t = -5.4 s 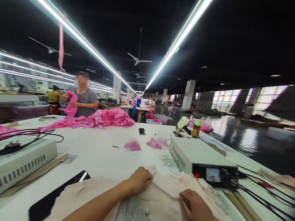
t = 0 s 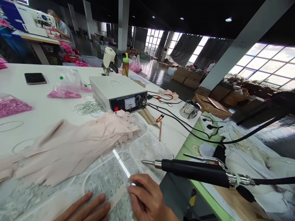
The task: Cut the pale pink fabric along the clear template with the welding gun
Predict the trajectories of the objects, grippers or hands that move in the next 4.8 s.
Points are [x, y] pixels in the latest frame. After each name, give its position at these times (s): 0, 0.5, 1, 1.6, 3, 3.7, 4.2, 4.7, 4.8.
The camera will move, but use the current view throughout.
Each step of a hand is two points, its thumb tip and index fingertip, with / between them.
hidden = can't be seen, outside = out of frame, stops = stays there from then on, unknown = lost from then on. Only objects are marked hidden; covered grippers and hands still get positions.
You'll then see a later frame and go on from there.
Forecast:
black handheld welding gun: [198, 172] [198, 172] [198, 177] [180, 184] [175, 184] [168, 182] [172, 190] [173, 186] [173, 186]
thin pale pink fabric piece: [83, 204] [64, 220] stops
right hand: [132, 193]/[127, 191] [186, 180]/[189, 159] [200, 174]/[185, 158] [176, 184]/[163, 175] [167, 185]/[157, 176] [158, 181]/[151, 174] [163, 190]/[153, 178] [162, 188]/[153, 175] [162, 187]/[153, 175]

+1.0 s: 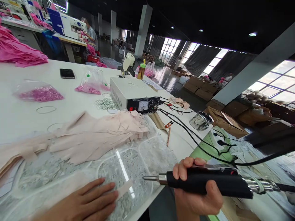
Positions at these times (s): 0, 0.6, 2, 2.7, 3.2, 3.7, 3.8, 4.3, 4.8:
black handheld welding gun: [210, 182] [192, 183] [188, 180] [182, 177] [186, 185] [187, 181] [187, 181] [178, 188] [172, 188]
left hand: [98, 216]/[116, 209] outside/[123, 208] [100, 220]/[121, 209] outside/[121, 207] outside/[121, 207] outside/[119, 210] outside/[120, 210] outside/[121, 207] outside/[121, 208]
right hand: [212, 180]/[197, 163] [188, 182]/[175, 173] [180, 181]/[171, 171] [171, 176]/[165, 169] [176, 184]/[167, 172] [176, 181]/[167, 170] [176, 181]/[168, 170] [167, 188]/[158, 175] [161, 188]/[152, 176]

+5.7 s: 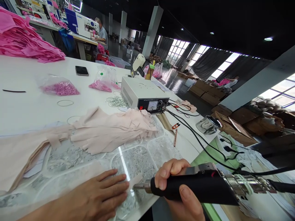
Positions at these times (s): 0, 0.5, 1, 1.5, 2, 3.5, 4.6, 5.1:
black handheld welding gun: [197, 187] [196, 189] [198, 190] [196, 190] [200, 187] [201, 162] [197, 157] [197, 155]
thin pale pink fabric piece: [88, 185] [88, 185] [88, 185] [88, 185] [88, 185] [93, 187] [96, 183] [97, 181]
left hand: [115, 208]/[132, 198] [115, 209]/[133, 198] [115, 210]/[132, 198] [115, 209]/[132, 199] [113, 213]/[132, 201] [118, 185]/[136, 170] [118, 185]/[135, 173] [119, 186]/[116, 177]
right hand: [185, 186]/[175, 175] [182, 191]/[173, 179] [186, 190]/[177, 178] [180, 189]/[173, 179] [185, 184]/[177, 172] [185, 156]/[180, 150] [183, 152]/[179, 147] [183, 151]/[179, 146]

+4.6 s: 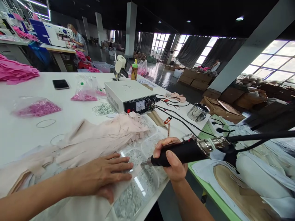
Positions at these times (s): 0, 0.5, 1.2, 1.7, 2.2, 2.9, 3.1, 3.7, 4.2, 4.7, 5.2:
black handheld welding gun: [182, 153] [181, 151] [181, 152] [180, 149] [181, 151] [178, 150] [180, 152] [177, 169] [175, 170] [171, 175] [166, 173]
thin pale pink fabric piece: [90, 203] [91, 201] [93, 197] [91, 203] [81, 219] [83, 220] stops
left hand: [115, 198]/[131, 180] [116, 198]/[112, 190] [116, 204]/[115, 193] [114, 203]/[117, 194] [114, 207]/[115, 194] [113, 213]/[113, 195] [112, 209]/[114, 192] [109, 205]/[113, 191] [110, 203]/[109, 190] [109, 203]/[109, 189] [112, 206]/[109, 192]
right hand: [168, 151]/[164, 146] [167, 150]/[164, 145] [167, 149]/[163, 146] [166, 147]/[162, 144] [169, 148]/[164, 144] [167, 148]/[164, 143] [170, 150]/[166, 145] [167, 169]/[162, 161] [165, 169]/[160, 163] [162, 175]/[156, 166] [157, 175]/[152, 167]

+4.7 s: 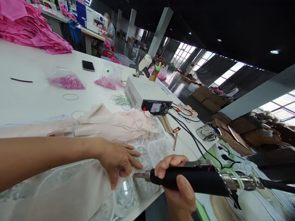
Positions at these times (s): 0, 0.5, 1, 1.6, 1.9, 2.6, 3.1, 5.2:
black handheld welding gun: [192, 179] [187, 176] [187, 180] [182, 181] [181, 184] [179, 186] [173, 188] [191, 175]
left hand: [111, 186]/[115, 173] [113, 189]/[115, 176] [113, 189]/[114, 177] [114, 192]/[115, 178] [113, 195]/[114, 177] [114, 192]/[114, 177] [114, 190]/[114, 178] unknown
right hand: [181, 176]/[175, 166] [177, 175]/[170, 166] [175, 178]/[169, 168] [170, 179]/[165, 171] [171, 185]/[164, 173] [168, 187]/[162, 173] [163, 189]/[156, 176] [187, 172]/[179, 163]

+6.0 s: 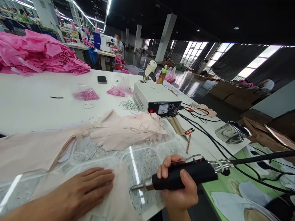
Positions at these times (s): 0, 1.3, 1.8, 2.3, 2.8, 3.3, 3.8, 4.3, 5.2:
black handheld welding gun: [186, 174] [170, 166] [171, 168] [176, 164] [163, 153] [162, 152] [162, 152] [165, 152] [165, 152]
thin pale pink fabric piece: [105, 196] [103, 184] [102, 182] stops
left hand: [99, 196]/[116, 190] [100, 175]/[124, 175] [102, 179]/[124, 176] [104, 182]/[124, 175] [102, 181]/[125, 175] [99, 183]/[124, 175] [100, 183]/[125, 176] [104, 180]/[123, 176] [106, 179]/[123, 176]
right hand: [183, 171]/[175, 163] [165, 161]/[159, 154] [165, 164]/[159, 156] [171, 163]/[164, 152] [159, 153]/[153, 145] [158, 151]/[152, 143] [158, 150]/[152, 142] [158, 151]/[153, 143] [159, 152]/[153, 144]

